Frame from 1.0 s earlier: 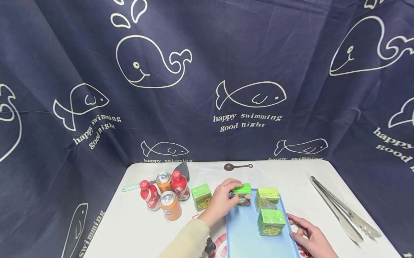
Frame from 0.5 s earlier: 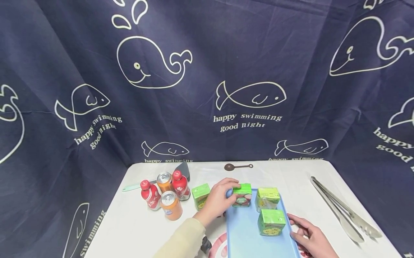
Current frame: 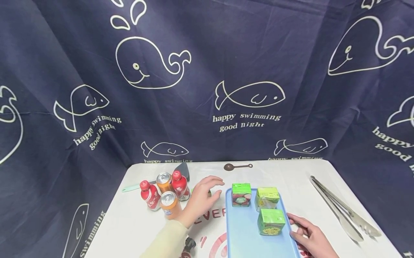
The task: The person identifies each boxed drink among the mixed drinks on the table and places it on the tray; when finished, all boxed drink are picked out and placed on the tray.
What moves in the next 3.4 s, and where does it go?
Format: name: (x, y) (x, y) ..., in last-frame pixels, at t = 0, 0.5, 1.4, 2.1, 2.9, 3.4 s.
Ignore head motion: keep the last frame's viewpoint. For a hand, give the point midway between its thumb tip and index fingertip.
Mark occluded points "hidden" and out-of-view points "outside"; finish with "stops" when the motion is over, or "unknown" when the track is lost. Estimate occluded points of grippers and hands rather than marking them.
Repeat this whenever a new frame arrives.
green lemon tea drink carton: (202, 197) (202, 197) (203, 197) (204, 198) (229, 209) (241, 216)
left hand: (226, 189) (209, 190) (208, 195) (209, 196) (234, 207) (248, 215)

